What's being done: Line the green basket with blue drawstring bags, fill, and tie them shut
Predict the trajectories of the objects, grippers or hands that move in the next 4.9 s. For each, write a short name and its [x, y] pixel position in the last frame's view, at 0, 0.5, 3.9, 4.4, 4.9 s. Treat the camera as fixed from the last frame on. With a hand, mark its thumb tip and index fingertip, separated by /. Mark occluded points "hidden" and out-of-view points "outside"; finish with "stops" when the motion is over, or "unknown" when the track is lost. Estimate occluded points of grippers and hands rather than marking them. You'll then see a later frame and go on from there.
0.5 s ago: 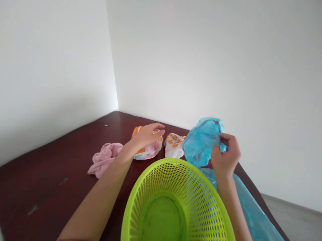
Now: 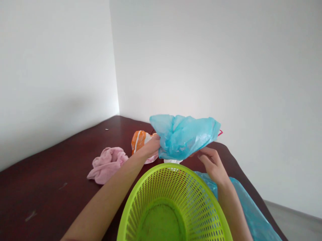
blue drawstring bag: [184, 135] [170, 136] outside outside outside
left hand: [173, 136]/[173, 139] [164, 136]/[161, 140] outside outside outside
right hand: [197, 154]/[192, 158] [185, 153]/[191, 134] [298, 220]/[313, 240] outside/[258, 239] outside

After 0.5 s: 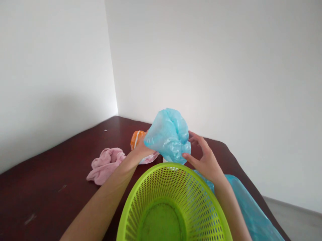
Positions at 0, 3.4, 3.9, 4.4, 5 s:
blue drawstring bag: [169, 136] outside outside outside [251, 236]
left hand: [163, 136]/[159, 140] outside outside outside outside
right hand: [184, 153]/[189, 133] [295, 215]/[309, 235] outside/[257, 235] outside outside

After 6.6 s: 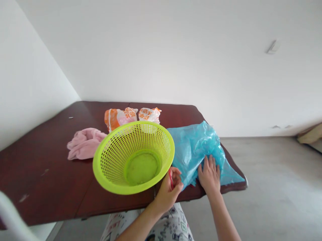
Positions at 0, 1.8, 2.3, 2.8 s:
left hand: [184, 181]/[181, 175] [176, 209]/[181, 190] unknown

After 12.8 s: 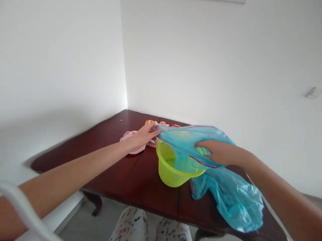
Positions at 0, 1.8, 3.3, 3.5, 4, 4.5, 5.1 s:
blue drawstring bag: [191, 144] hidden [174, 162] [176, 154] [179, 146] [177, 149] [180, 151]

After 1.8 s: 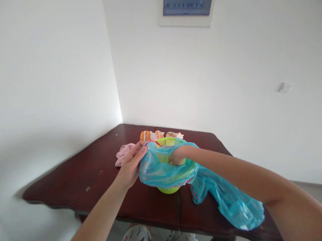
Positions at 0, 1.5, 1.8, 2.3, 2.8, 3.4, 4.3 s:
blue drawstring bag: hidden [169, 167] [170, 159] [174, 152] [172, 155] [173, 156] [175, 162]

